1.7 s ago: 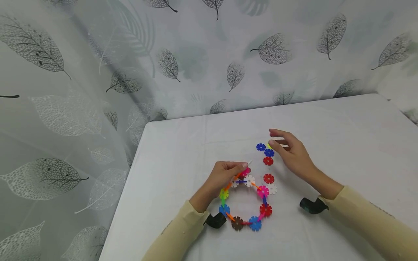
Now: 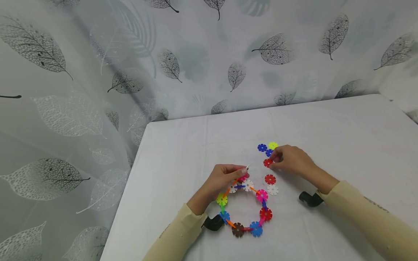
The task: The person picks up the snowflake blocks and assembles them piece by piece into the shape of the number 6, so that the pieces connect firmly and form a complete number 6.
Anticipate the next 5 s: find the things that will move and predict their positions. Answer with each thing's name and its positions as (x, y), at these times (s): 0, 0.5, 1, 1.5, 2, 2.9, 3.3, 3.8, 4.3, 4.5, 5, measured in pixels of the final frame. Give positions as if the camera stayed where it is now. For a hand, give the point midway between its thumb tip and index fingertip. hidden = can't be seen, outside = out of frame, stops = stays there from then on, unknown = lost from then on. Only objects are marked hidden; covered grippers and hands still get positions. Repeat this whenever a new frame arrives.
red snowflake block: (268, 163) (268, 165) (268, 166) (267, 167) (267, 168) (255, 163) (253, 163) (253, 163) (251, 165) stops
right hand: (273, 164) (271, 166) (270, 168) (270, 169) (270, 168) (257, 161) (256, 161) (256, 161) (254, 163) stops

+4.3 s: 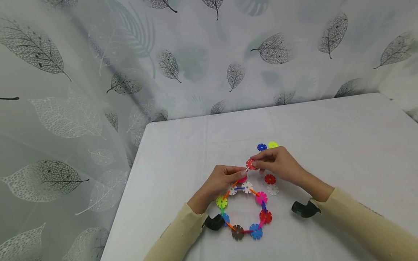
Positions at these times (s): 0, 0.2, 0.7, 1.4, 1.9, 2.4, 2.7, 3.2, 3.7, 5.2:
white snowflake block: (272, 189) (272, 189) (272, 189) (272, 189) (272, 189) (272, 189) (271, 189) (272, 190) (267, 186) (259, 166)
right hand: (254, 163) (253, 165) (254, 165) (266, 149) (277, 146) (276, 177) (276, 188) (274, 193) (269, 185) (260, 162)

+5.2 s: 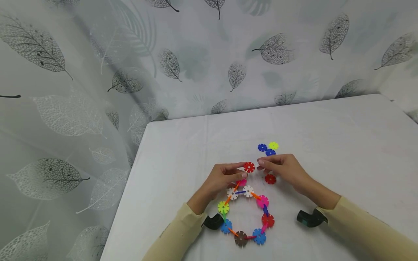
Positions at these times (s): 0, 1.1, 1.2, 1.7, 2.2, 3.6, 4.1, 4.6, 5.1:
red snowflake block: (249, 167) (249, 169) (249, 169) (247, 170) (246, 171) (243, 173) stops
white snowflake block: (260, 166) (256, 168) (256, 168) (255, 168) (253, 168) (251, 170) stops
red snowflake block: (270, 179) (270, 179) (270, 179) (270, 179) (270, 179) (270, 179) (270, 180) (268, 181) (261, 173)
left hand: (249, 170) (249, 171) (249, 171) (247, 172) (246, 174) stops
right hand: (260, 162) (259, 166) (259, 167) (264, 157) (277, 149) (271, 180) (271, 180) (270, 179) (265, 172)

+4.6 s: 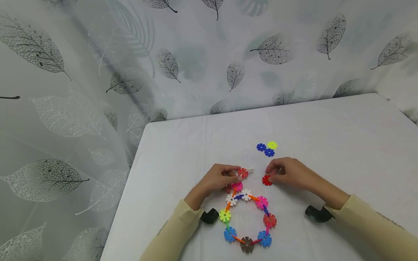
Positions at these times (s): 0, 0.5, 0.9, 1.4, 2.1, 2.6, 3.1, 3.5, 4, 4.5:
red snowflake block: (267, 180) (261, 172) (259, 169) stops
right hand: (269, 178) (264, 171) (264, 167) (262, 167) (260, 168) (260, 169) (265, 163) (277, 142) (276, 141) (272, 151)

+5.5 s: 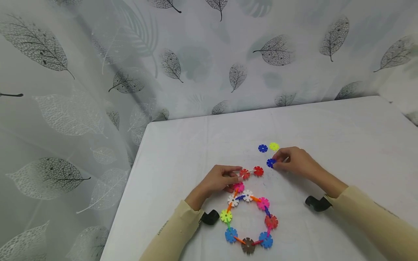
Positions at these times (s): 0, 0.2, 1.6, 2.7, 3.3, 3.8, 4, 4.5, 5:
dark blue snowflake block: (271, 163) (271, 169) (266, 171) (261, 170) (261, 171) stops
left hand: (244, 176) (245, 176) (254, 167) stops
right hand: (275, 164) (275, 170) (271, 174) (266, 174) (266, 175) (273, 154) (277, 142) (282, 135) (277, 145)

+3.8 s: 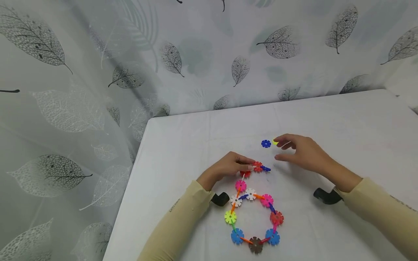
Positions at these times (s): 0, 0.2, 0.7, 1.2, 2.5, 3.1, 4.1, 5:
neon yellow snowflake block: (276, 142) (276, 142) (276, 142) (277, 142) (280, 166) (277, 171) (275, 172) (273, 171)
right hand: (277, 151) (281, 139) (286, 131) (280, 141) (283, 164) (279, 169) (277, 170) (275, 170)

